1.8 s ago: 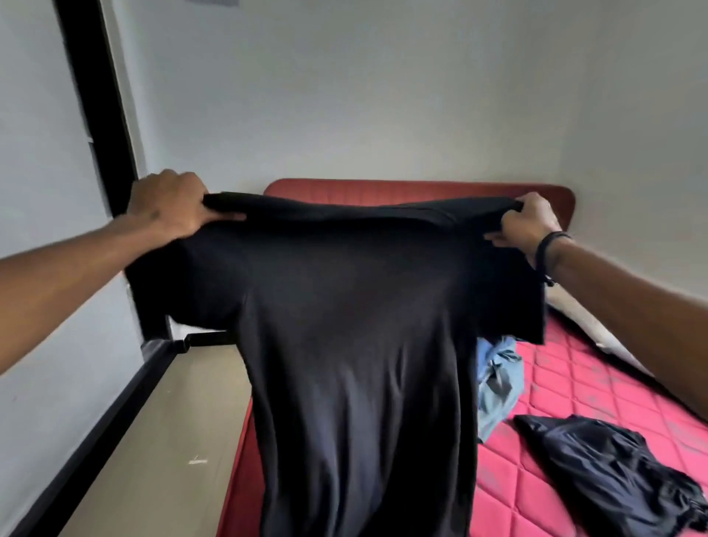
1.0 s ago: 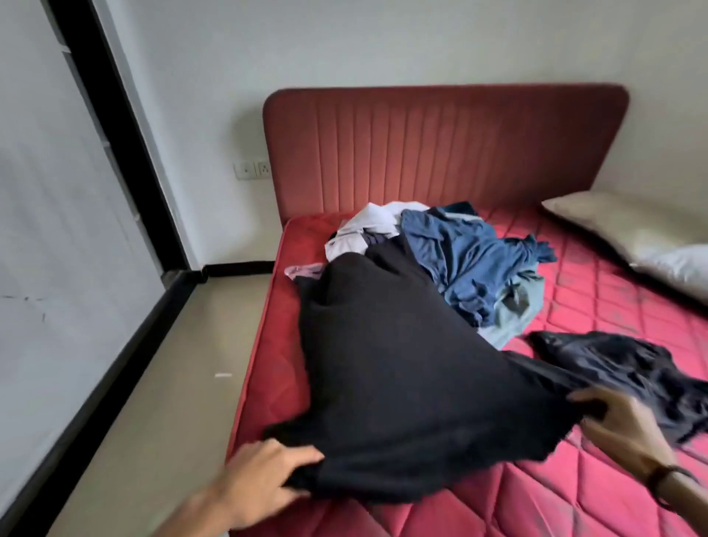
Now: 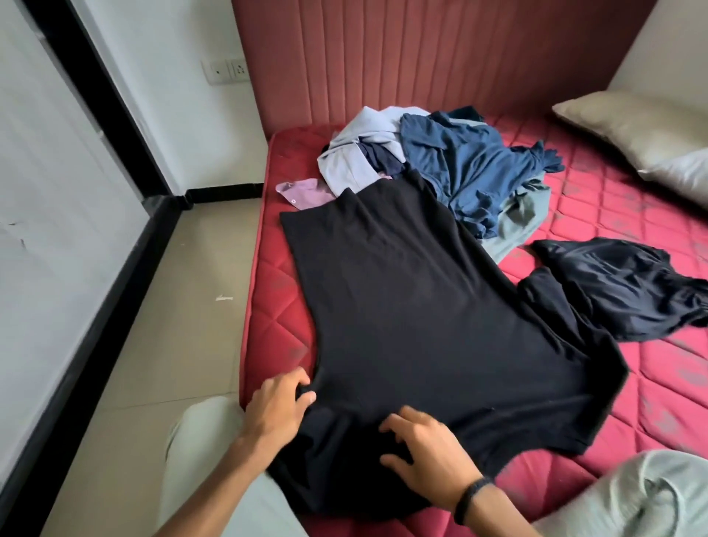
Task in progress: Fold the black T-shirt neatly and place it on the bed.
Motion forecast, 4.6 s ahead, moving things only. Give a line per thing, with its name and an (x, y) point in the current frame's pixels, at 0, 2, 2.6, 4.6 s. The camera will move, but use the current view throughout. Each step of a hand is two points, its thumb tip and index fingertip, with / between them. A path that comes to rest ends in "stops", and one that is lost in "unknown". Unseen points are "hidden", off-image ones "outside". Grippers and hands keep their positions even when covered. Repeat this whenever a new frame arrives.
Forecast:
black T-shirt: (420, 338) hidden (417, 323) hidden

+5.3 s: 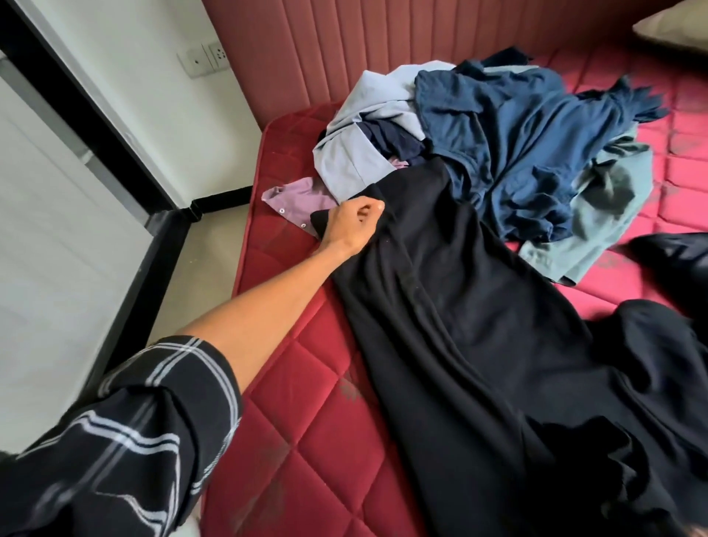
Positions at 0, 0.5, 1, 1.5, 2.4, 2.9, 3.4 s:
black T-shirt: hidden hidden hidden (428, 429) (444, 477) (428, 466) (442, 456)

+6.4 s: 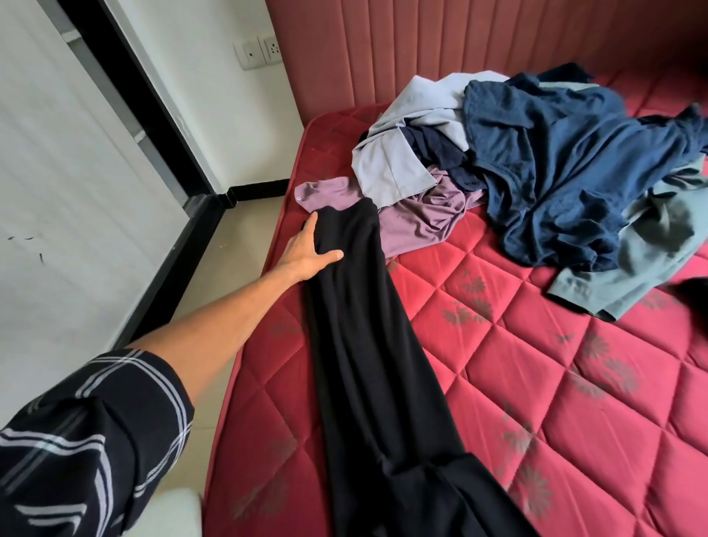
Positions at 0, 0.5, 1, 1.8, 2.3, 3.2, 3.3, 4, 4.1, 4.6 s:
black T-shirt: hidden hidden hidden hidden outside (373, 471) (368, 489) (405, 478) (398, 488) outside

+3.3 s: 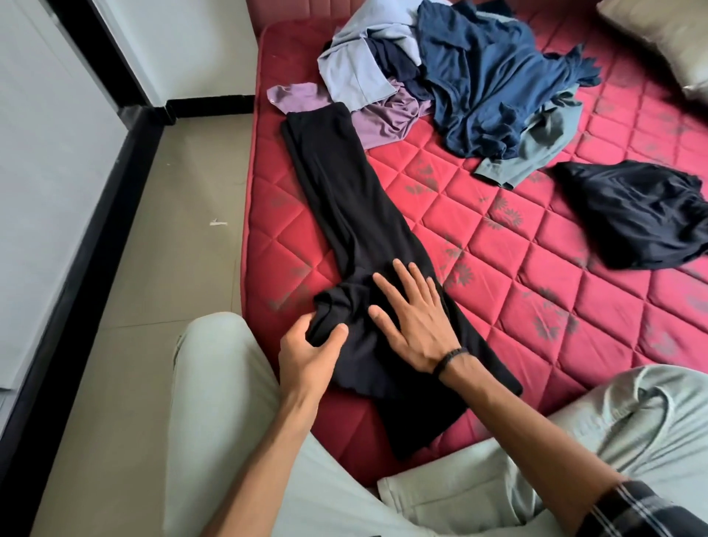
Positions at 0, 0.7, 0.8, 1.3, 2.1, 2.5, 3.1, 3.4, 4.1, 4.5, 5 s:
black T-shirt: (374, 260) (392, 263) (388, 267) (390, 294) (374, 274) (368, 254) (384, 301) (389, 314) (388, 315) (390, 314) (405, 358)
left hand: (348, 323)/(333, 321) (401, 326)/(392, 288) (397, 327)/(380, 291) (416, 398)/(405, 350) (337, 185)/(321, 197) (312, 154)/(305, 147) (336, 283)/(351, 269) (335, 294)/(348, 281) (328, 207)/(311, 226) (313, 267)/(336, 225) (357, 408)/(397, 339)
right hand: (375, 309)/(379, 277) (431, 335)/(449, 320) (433, 338)/(461, 314) (443, 399)/(464, 349) (378, 193)/(387, 191) (354, 154)/(359, 148) (421, 261)/(399, 252) (429, 280)/(401, 272) (367, 206)/(388, 216) (397, 231)/(398, 204) (462, 375)/(416, 351)

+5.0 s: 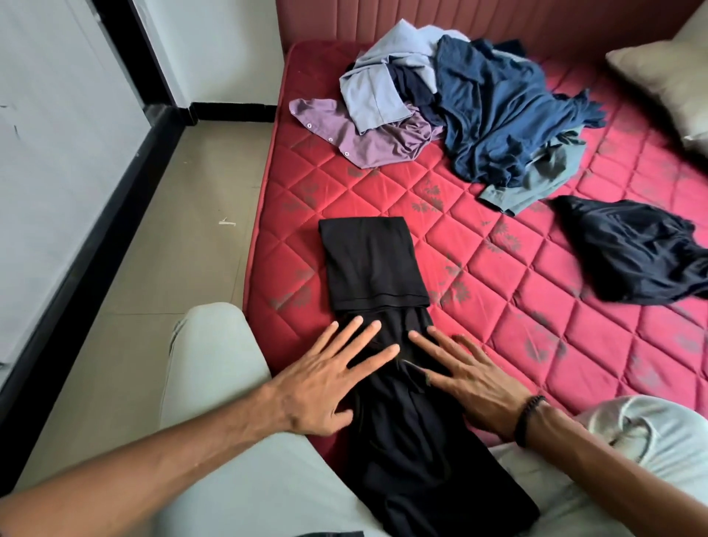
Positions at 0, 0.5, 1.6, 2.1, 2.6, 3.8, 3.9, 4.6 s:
black T-shirt: (398, 365) (401, 371) (373, 272) (373, 271) (425, 315) (648, 244) (641, 249) (656, 240)
left hand: (347, 410)/(392, 345) (355, 433)/(394, 367) (353, 281)/(346, 297) (355, 251)/(320, 251) (400, 262)/(389, 265) (625, 231)/(583, 229) (636, 260)/(603, 229) (461, 222)/(448, 200)
right hand: (452, 389)/(409, 360) (442, 413)/(406, 389) (414, 258)/(413, 276) (394, 257)/(426, 258) (464, 272)/(436, 279) (677, 254)/(690, 260) (684, 245)/(695, 251) (516, 237)/(515, 195)

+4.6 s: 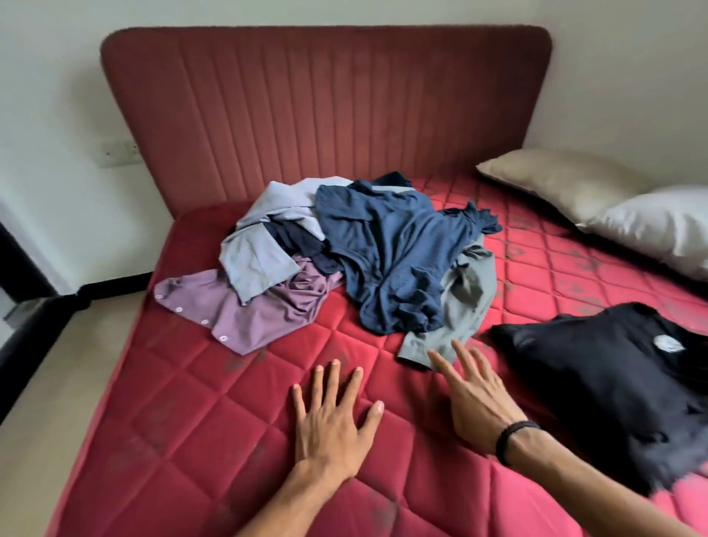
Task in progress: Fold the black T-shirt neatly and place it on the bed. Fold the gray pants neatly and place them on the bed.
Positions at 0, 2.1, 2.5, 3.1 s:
gray pants: (465, 299) (392, 431) (401, 322) (416, 139)
blue shirt: (398, 249) (398, 249) (398, 249) (332, 131)
left hand: (379, 406)/(358, 372) outside/(358, 509) unknown
right hand: (456, 405)/(435, 347) outside unknown

